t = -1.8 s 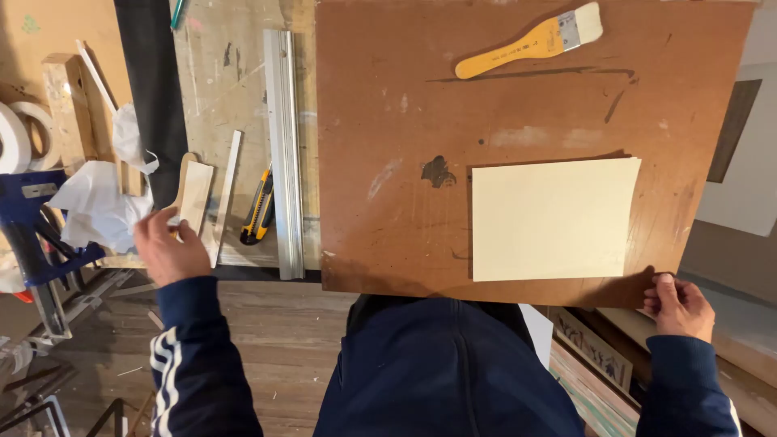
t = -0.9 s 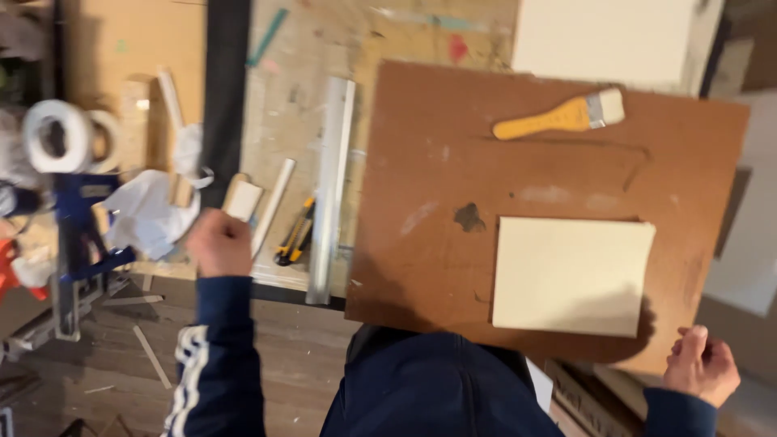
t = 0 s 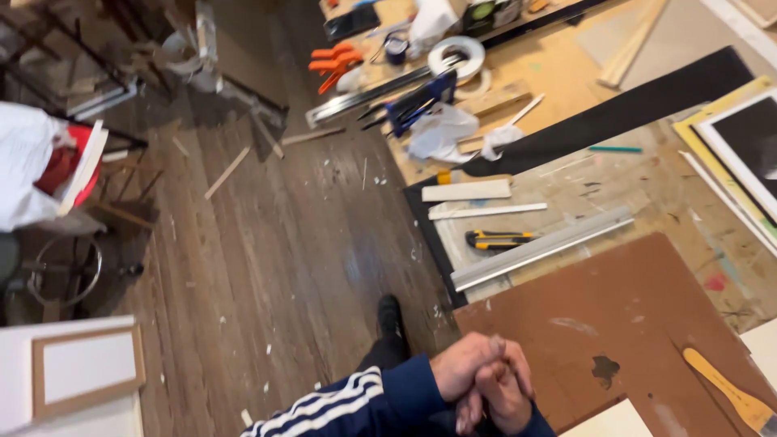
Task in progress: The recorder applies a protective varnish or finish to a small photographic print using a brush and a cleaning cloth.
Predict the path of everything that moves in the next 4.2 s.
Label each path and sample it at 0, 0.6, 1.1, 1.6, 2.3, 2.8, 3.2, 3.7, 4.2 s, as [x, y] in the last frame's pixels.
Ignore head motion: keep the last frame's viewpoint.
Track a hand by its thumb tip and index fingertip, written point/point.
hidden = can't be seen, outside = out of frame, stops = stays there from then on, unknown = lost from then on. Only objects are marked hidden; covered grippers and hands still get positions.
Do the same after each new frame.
left hand: [501, 343]/[518, 398] [341, 262]/[359, 307] [267, 244]/[277, 284] [300, 394]/[298, 420] outside outside outside outside outside
right hand: [489, 383]/[482, 416] [363, 300]/[359, 341] [290, 281]/[278, 320] [301, 378]/[288, 372] outside outside outside outside outside

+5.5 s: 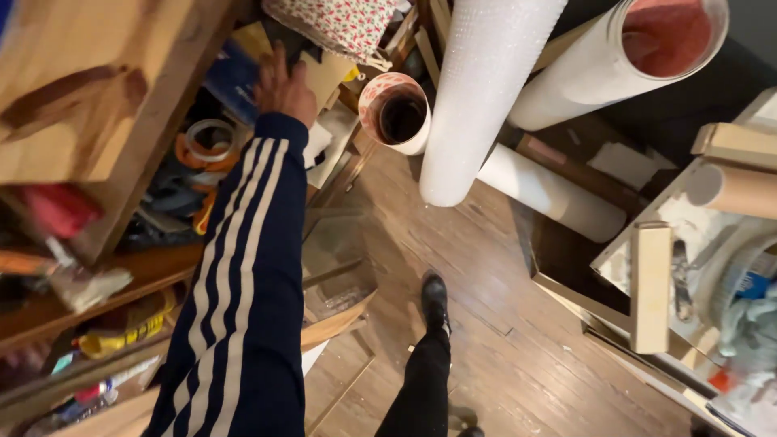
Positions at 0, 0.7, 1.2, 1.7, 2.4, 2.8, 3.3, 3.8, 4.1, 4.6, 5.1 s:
gray cleaning cloth: hidden [232, 96] outside outside outside outside outside outside outside outside outside
left hand: [301, 88]/[299, 63] [229, 139]/[213, 118] outside outside outside outside outside outside outside outside outside

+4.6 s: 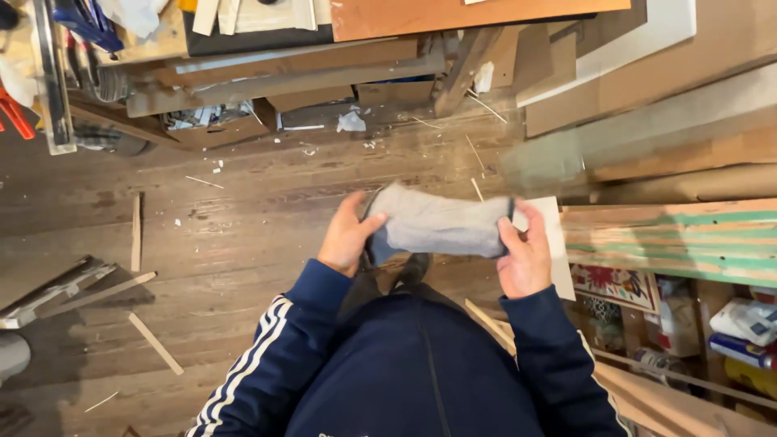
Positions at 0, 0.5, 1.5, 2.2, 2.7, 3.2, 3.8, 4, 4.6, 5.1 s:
gray cleaning cloth: [437, 225] [388, 204] [350, 201] [398, 138] [469, 23] outside outside outside outside outside
left hand: [383, 221]/[370, 195] [335, 208]/[330, 194] [328, 183]/[334, 161] [381, 133]/[379, 118] [463, 13]/[449, 9] outside outside stops
right hand: [503, 221]/[507, 209] [447, 222]/[453, 201] [362, 200]/[380, 158] [404, 137]/[423, 124] [481, 4]/outside outside outside outside outside outside

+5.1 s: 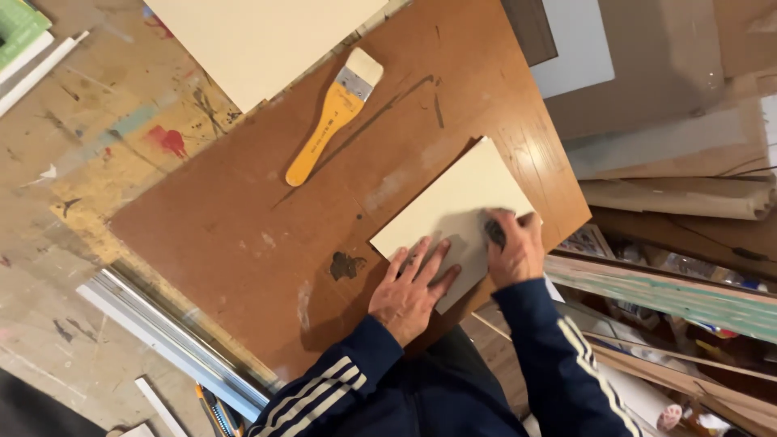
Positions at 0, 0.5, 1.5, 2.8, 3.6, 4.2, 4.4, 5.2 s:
gray cleaning cloth: [494, 228] [503, 211] [499, 143] [307, 219] [307, 219] [307, 219] [307, 219] [302, 227]
cream paper sheet: [458, 222] [458, 222] [458, 222] [454, 210] [444, 234] [440, 237] [447, 234] [456, 213]
left hand: [429, 291]/[456, 262] [433, 290]/[457, 262] [435, 291]/[455, 260] [442, 285]/[457, 258] [436, 287]/[447, 259] [437, 290]/[442, 248] [437, 291]/[446, 255] [436, 291]/[445, 255]
right hand: [492, 233]/[494, 205] [499, 219]/[501, 190] [490, 167]/[492, 143] [532, 218]/[547, 218] [455, 297]/[460, 296] [438, 310]/[441, 308] [458, 301]/[462, 301] [319, 221]/[341, 189]

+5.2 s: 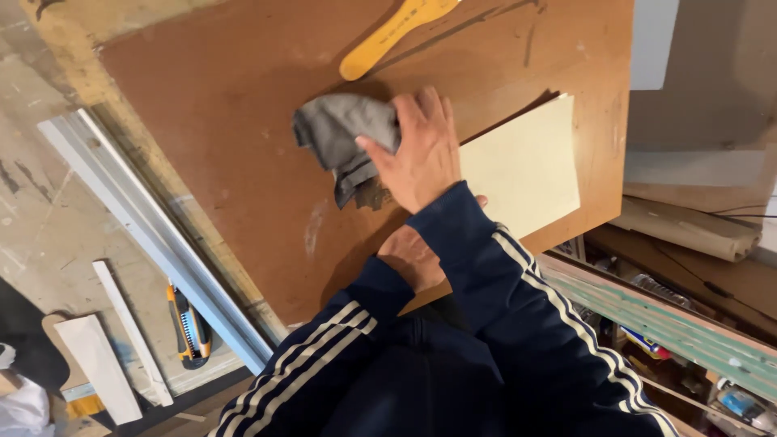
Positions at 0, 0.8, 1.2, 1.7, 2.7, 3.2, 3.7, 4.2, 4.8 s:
gray cleaning cloth: [347, 138] [542, 181] [628, 186] [505, 195] [561, 191] [560, 181] [563, 160] [296, 101] [296, 101]
cream paper sheet: [516, 170] [516, 170] [516, 170] [516, 170] [516, 170] [516, 170] [516, 170] [519, 186] [489, 211]
left hand: [461, 252]/[482, 216] [462, 253]/[489, 225] [462, 251]/[491, 222] [461, 255]/[485, 227] [464, 247]/[495, 221] [463, 250]/[492, 221] [459, 258]/[486, 229] [492, 225]/[511, 195] [450, 180]/[447, 127]
right hand: [366, 138]/[403, 107] [543, 168]/[569, 158] [607, 178]/[642, 172] [503, 218]/[518, 177] [559, 186]/[576, 163] [563, 180]/[575, 159] [559, 152]/[578, 127] [486, 281]/[484, 276] [505, 300]/[502, 290]

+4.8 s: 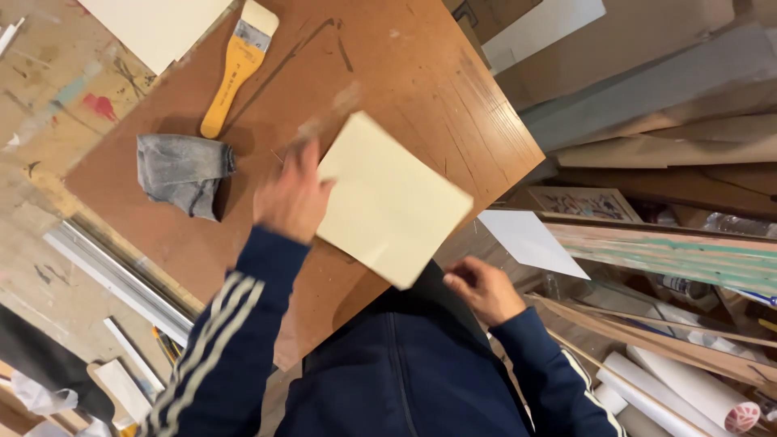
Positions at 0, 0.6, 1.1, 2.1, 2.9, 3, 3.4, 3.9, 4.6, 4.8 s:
gray cleaning cloth: [183, 171] [183, 171] [183, 171] [183, 156] [363, 216] [372, 203] [397, 176] [392, 176] [469, 193] [393, 249]
left hand: [338, 186]/[314, 145] [341, 242]/[299, 207] [320, 197]/[298, 173] [204, 183]/[187, 166] [346, 253]/[318, 194] stops
right hand: [447, 279]/[449, 270] [462, 221]/[473, 203] [443, 232]/[450, 202] [368, 239]/[371, 210] [371, 233]/[358, 208] [385, 220]/[370, 198] [388, 173]/[388, 156] [387, 169]/[395, 154] [449, 212]/[457, 199] [399, 254]/[400, 235]

